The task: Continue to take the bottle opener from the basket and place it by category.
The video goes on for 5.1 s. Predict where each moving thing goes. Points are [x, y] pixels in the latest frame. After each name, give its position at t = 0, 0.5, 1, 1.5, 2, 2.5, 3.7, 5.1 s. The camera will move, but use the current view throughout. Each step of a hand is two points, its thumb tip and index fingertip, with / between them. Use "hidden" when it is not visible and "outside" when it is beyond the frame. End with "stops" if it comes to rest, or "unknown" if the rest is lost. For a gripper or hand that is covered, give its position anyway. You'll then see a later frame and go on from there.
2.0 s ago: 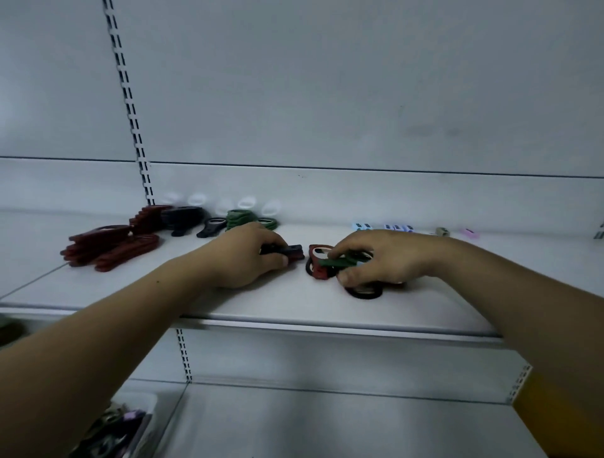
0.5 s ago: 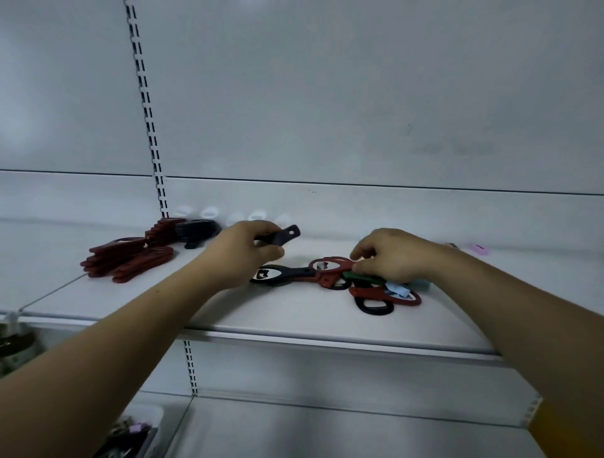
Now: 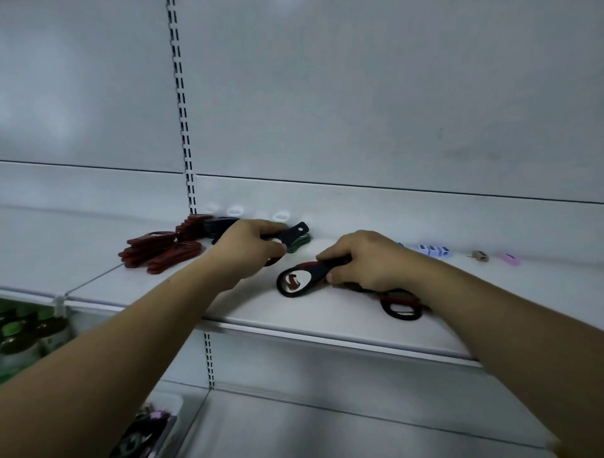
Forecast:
black bottle opener: [290, 234] [329, 231] [338, 235] [336, 235] [317, 237] [309, 236] [315, 247] [363, 250]
black bottle opener: [311, 274] [342, 247] [336, 246] [333, 248] [318, 249] [309, 248] hidden [362, 259]
black bottle opener: [375, 286] [375, 286] [375, 286] [375, 286] [375, 286] hidden [342, 237] [378, 255]
red bottle opener: [349, 280] [349, 280] [349, 280] [343, 280] [327, 265] [327, 265] hidden hidden
red bottle opener: hidden hidden hidden hidden [373, 275] [387, 287] [410, 283] [410, 283]
left hand: [283, 246]/[295, 229] [317, 222]/[328, 234] [321, 242]/[335, 231] [319, 243]/[335, 233] [302, 244]/[317, 233] [294, 242]/[308, 232] [323, 213]/[335, 230] [348, 255]/[365, 249]
right hand: [325, 275]/[312, 264] [362, 249]/[349, 235] [383, 286]/[385, 278] [352, 282]/[343, 271] [348, 257]/[362, 261] [359, 290]/[369, 284] [334, 243]/[331, 235] [415, 273]/[397, 263]

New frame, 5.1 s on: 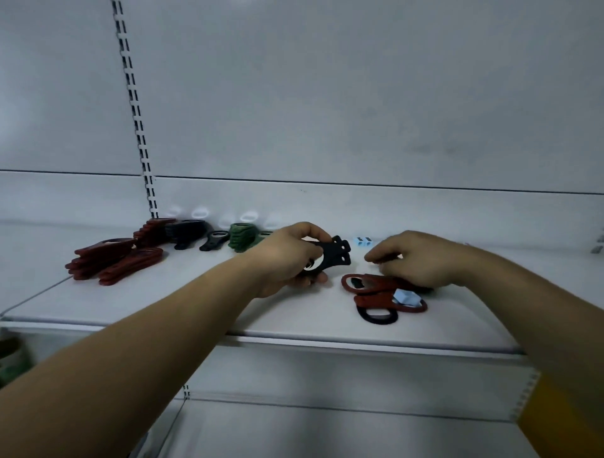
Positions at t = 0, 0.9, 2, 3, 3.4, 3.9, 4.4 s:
black bottle opener: [328, 247] [327, 245] [307, 259] [302, 269] [274, 273] [259, 259] [210, 217]
black bottle opener: [377, 314] [360, 308] [340, 251] [289, 273] [281, 269] [259, 257] [190, 214]
red bottle opener: [389, 302] [365, 295] [399, 299] stops
left hand: [314, 253]/[330, 246] [314, 252]/[331, 242] [309, 246]/[321, 243] [297, 242]/[297, 244] [271, 261]/[279, 249] [240, 234]/[249, 242] [163, 278]/[169, 263]
right hand: [380, 267]/[363, 258] [359, 312]/[346, 291] [342, 219]/[338, 227] [312, 259]/[289, 247] [291, 271]/[280, 252] [274, 260]/[269, 254] [219, 217]/[232, 230]

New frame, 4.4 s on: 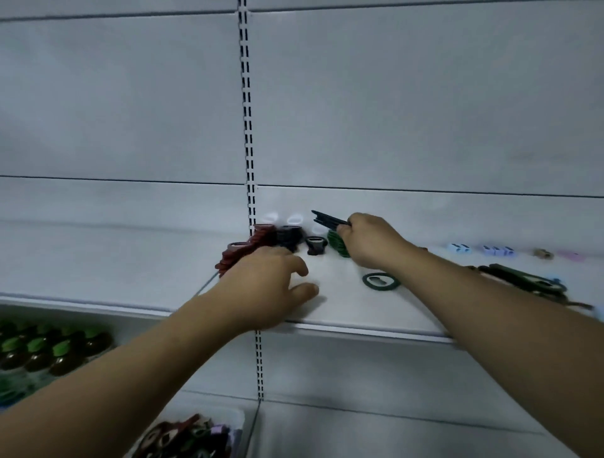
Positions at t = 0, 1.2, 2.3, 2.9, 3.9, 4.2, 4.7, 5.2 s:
black bottle opener: [330, 224] [305, 240] [303, 238] hidden hidden hidden hidden hidden
black bottle opener: [331, 220] [305, 237] [303, 235] hidden hidden hidden hidden hidden
red bottle opener: hidden [436, 271] [436, 271] [436, 271] [433, 242] [421, 251] [404, 243] [427, 266]
red bottle opener: hidden [415, 268] [415, 268] [415, 268] [405, 253] [412, 258] [395, 248] [415, 269]
red bottle opener: [423, 263] [423, 263] [423, 263] [423, 263] [423, 263] [423, 263] [430, 263] [409, 248]
left hand: [318, 279]/[308, 266] [263, 266]/[254, 238] [261, 264]/[253, 234] [335, 258]/[323, 219] [402, 241]/[415, 236] [395, 252]/[399, 235] [381, 227]/[386, 233] [406, 249]/[408, 231]
right hand: [341, 224]/[349, 236] [308, 248]/[314, 233] [303, 241]/[313, 240] [375, 231]/[386, 211] [426, 242]/[413, 227] [430, 230]/[412, 224] [437, 270]/[432, 256] [411, 249]/[397, 229]

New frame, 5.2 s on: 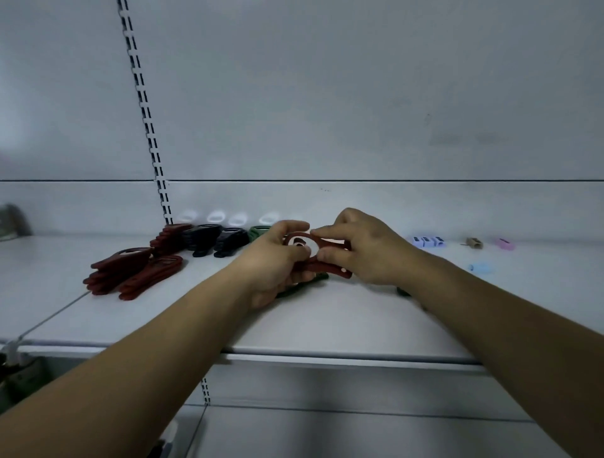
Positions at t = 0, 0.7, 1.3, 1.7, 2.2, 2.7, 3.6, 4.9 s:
red bottle opener: [324, 268] [369, 279] [373, 280] [372, 278] [340, 275] hidden hidden hidden
red bottle opener: [321, 270] [366, 282] [368, 281] [367, 279] hidden hidden hidden hidden
red bottle opener: [316, 246] [362, 269] [365, 269] [364, 267] hidden hidden hidden hidden
red bottle opener: [445, 307] [445, 307] [445, 307] [432, 307] [375, 255] [345, 261] [258, 256] [240, 267]
green bottle opener: [304, 284] hidden hidden hidden hidden hidden [315, 254] [283, 242]
left hand: [309, 249]/[314, 228] [340, 265]/[362, 258] [348, 268]/[361, 257] [346, 269]/[361, 253] [338, 254]/[355, 251] [330, 251]/[338, 242] [241, 250]/[249, 238] [219, 261]/[224, 247]
right hand: [315, 248]/[303, 226] [412, 276]/[407, 260] [450, 284]/[445, 265] [437, 324]/[439, 304] [376, 236]/[390, 217] [351, 266]/[336, 242] [328, 266]/[322, 260] [269, 224]/[270, 227]

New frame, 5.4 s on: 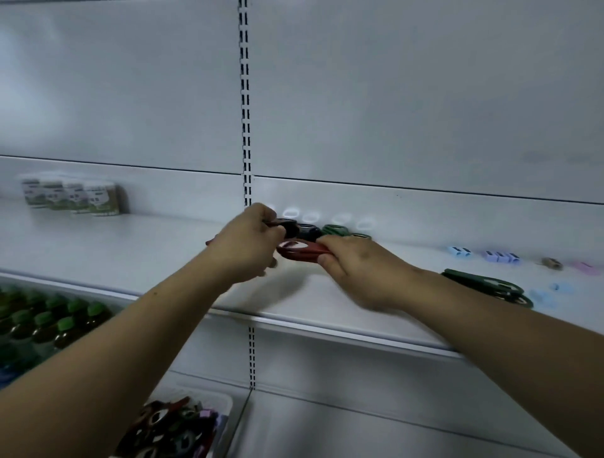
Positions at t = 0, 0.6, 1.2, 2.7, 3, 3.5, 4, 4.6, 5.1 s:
black bottle opener: [483, 286] [483, 286] [483, 286] hidden [494, 291] [513, 288] [428, 286] [405, 293] [423, 302]
red bottle opener: [304, 250] [253, 242] [243, 249] stops
green bottle opener: [482, 280] [482, 280] [482, 280] [482, 280] [482, 280] [440, 288] [409, 258] [392, 243] [390, 237]
green bottle opener: [510, 298] [510, 298] [510, 298] [510, 298] [510, 298] [510, 298] [510, 298] [477, 287] [453, 279]
left hand: [279, 223]/[278, 217] [222, 259]/[238, 231] [218, 256]/[231, 230] [361, 270]/[377, 233] [477, 300]/[474, 259] [436, 289]/[431, 280] [394, 256]/[402, 263] [383, 252]/[391, 248] [387, 250]/[395, 250]
right hand: [316, 254]/[314, 252] [265, 231]/[265, 233] [225, 259]/[235, 243] [423, 268]/[430, 236] [491, 298]/[497, 307] [509, 294]/[481, 277] [438, 290]/[437, 277] [416, 290]/[414, 281] [454, 289]/[458, 274]

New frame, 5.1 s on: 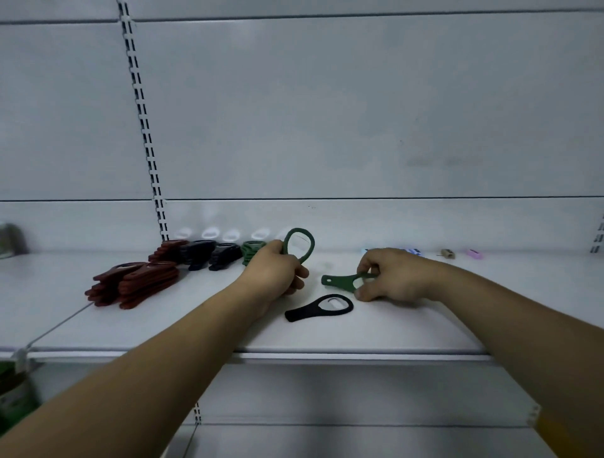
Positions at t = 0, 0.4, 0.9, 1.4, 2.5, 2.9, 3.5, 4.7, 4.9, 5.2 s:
black bottle opener: [320, 308] [320, 308] [320, 308] [320, 308] [320, 308] [320, 308] [320, 308] [300, 278] [271, 285] [272, 281]
green bottle opener: [294, 247] [315, 252] [287, 250] [279, 251] [277, 255] [271, 253] stops
green bottle opener: [347, 281] [319, 266] [288, 247] [279, 248] [278, 253] [271, 251] stops
left hand: [291, 261]/[297, 260] [309, 247]/[320, 264] [280, 276]/[291, 267] [255, 270]/[251, 244] [274, 284]/[258, 237] [272, 274]/[259, 235] [268, 273]/[256, 240] [290, 285]/[296, 276] [254, 282]/[271, 276] [261, 296]/[274, 294]
right hand: [353, 290]/[357, 275] [321, 255]/[315, 229] [295, 238]/[297, 225] [290, 238]/[289, 233] [273, 243]/[272, 250] [283, 262]/[272, 255] [271, 254]/[271, 251] [324, 274]/[315, 258] [345, 273]/[341, 259] [377, 285]/[377, 285]

